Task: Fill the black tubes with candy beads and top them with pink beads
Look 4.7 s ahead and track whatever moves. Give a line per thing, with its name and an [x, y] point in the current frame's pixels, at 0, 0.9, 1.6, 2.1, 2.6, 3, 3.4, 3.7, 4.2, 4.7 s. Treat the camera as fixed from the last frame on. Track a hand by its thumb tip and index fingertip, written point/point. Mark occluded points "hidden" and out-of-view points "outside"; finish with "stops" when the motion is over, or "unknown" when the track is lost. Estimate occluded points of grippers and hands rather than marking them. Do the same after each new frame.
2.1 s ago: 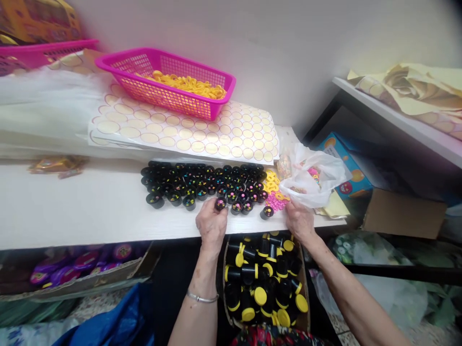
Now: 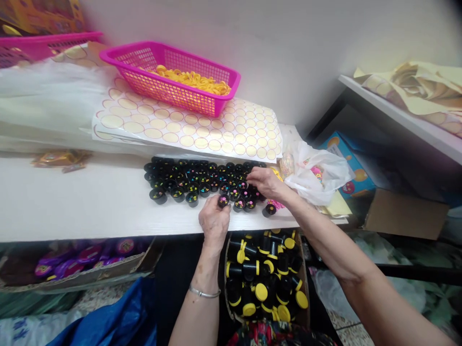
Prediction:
small pink bead: hidden hidden hidden [288, 204] [288, 204] [228, 185] [222, 185] [222, 185] [223, 182] hidden
left hand: [225, 204]/[225, 199] [227, 203]/[224, 197] [228, 203]/[225, 197] [228, 206]/[222, 197] [220, 209]/[219, 196] [220, 197]/[220, 188] [218, 194]/[217, 186] [218, 194]/[218, 186] [217, 194]/[216, 188] [222, 168]/[224, 164]
right hand: [248, 180]/[247, 186] [292, 195]/[289, 189] [290, 206]/[286, 208] [289, 208]/[286, 210] [291, 210]/[287, 214] [229, 184]/[230, 191] [225, 186]/[227, 192] [225, 186]/[227, 191] [225, 182]/[226, 186] [298, 198]/[295, 200]

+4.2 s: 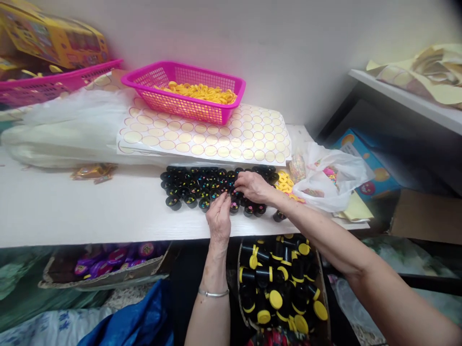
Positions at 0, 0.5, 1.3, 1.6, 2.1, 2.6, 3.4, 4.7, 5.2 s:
small pink bead: hidden hidden [301, 190] [259, 184] [245, 183] [242, 185] [250, 181] [238, 183] hidden
left hand: [229, 200]/[228, 193] [233, 173]/[234, 170] [242, 179]/[243, 177] [258, 183]/[259, 190] [252, 180]/[247, 188] [246, 175]/[242, 187] [229, 171]/[228, 178] [225, 174]/[223, 177] [225, 175]/[223, 178]
right hand: [236, 187]/[237, 191] [312, 201]/[309, 204] [299, 193]/[300, 199] [260, 183]/[262, 188] [249, 184]/[245, 190] [245, 186]/[240, 188] [250, 181]/[249, 185] [244, 189]/[242, 189] [244, 183]/[243, 187]

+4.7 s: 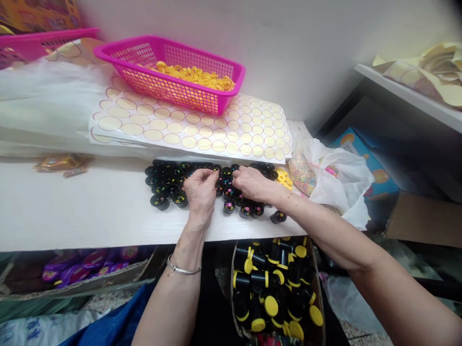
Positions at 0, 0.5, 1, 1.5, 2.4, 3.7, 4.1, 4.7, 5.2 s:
small pink bead: hidden hidden hidden hidden hidden [275, 196] [259, 190] [263, 177] [246, 177]
left hand: [219, 171]/[217, 174] [219, 172]/[216, 175] [222, 173]/[220, 173] [230, 182]/[232, 183] [231, 183]/[231, 179] [270, 189]/[269, 195] [264, 190]/[261, 193] [233, 172]/[232, 172] [229, 176]/[230, 175]
right hand: [240, 188]/[237, 188] [240, 182]/[239, 185] [300, 196]/[301, 199] [245, 181]/[245, 185] [238, 186]/[236, 190] [280, 193]/[280, 197] [261, 191]/[258, 197] [263, 177]/[260, 182] [246, 177]/[248, 182]

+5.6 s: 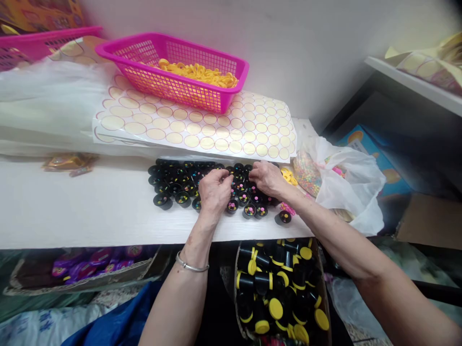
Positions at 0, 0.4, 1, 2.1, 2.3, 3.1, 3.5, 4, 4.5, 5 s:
small pink bead: hidden hidden hidden [275, 192] [271, 192] [266, 190] [266, 190] [266, 185] [269, 175] [264, 176]
left hand: [231, 176]/[232, 175] [232, 176]/[233, 175] [233, 176]/[233, 173] [278, 195]/[278, 203] [274, 194]/[273, 207] [269, 192]/[268, 194] [270, 189]/[269, 193] [267, 180]/[269, 196] [245, 173]/[244, 178] [247, 176]/[246, 178]
right hand: [251, 178]/[252, 183] [251, 179]/[252, 183] [292, 179]/[289, 183] [278, 192]/[273, 197] [274, 192]/[270, 196] [269, 193]/[261, 197] [269, 193]/[262, 194] [270, 185]/[266, 188] [270, 176]/[272, 182] [270, 179]/[268, 182]

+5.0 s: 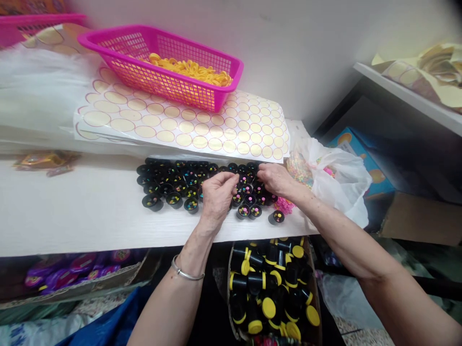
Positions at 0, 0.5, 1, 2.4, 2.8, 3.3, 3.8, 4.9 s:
small pink bead: hidden hidden [292, 209] [286, 183] [278, 183] [278, 172] [270, 172] [271, 172]
left hand: [241, 176]/[240, 178] [242, 176]/[239, 176] [249, 182]/[248, 181] [293, 187]/[289, 191] [282, 185]/[277, 187] [273, 183]/[271, 185] [271, 185]/[268, 185] [268, 182]/[265, 182]
right hand: [264, 179]/[262, 183] [270, 177]/[269, 180] [294, 211]/[292, 214] [285, 184]/[284, 187] [278, 186]/[276, 188] [277, 174]/[276, 175] [272, 173]/[268, 175] [272, 176]/[268, 177]

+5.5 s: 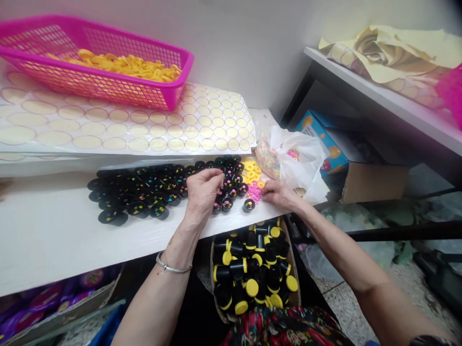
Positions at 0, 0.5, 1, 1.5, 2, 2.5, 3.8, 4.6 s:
small pink bead: hidden [258, 194] [242, 180] [227, 177] [231, 162] [228, 164] hidden hidden
small pink bead: hidden hidden hidden hidden hidden hidden [258, 192] [237, 155]
left hand: [226, 174]/[224, 173] [229, 176]/[228, 175] [242, 183]/[246, 182] [232, 178]/[230, 182] [218, 170]/[217, 171] [220, 172]/[217, 172] [227, 174]/[225, 173] [211, 170]/[212, 169]
right hand: [263, 196]/[262, 199] [259, 196]/[258, 200] [243, 182]/[246, 186] [229, 182]/[227, 182] [232, 164]/[229, 168] [229, 166]/[228, 168] [259, 201]/[257, 206] [239, 157]/[237, 160]

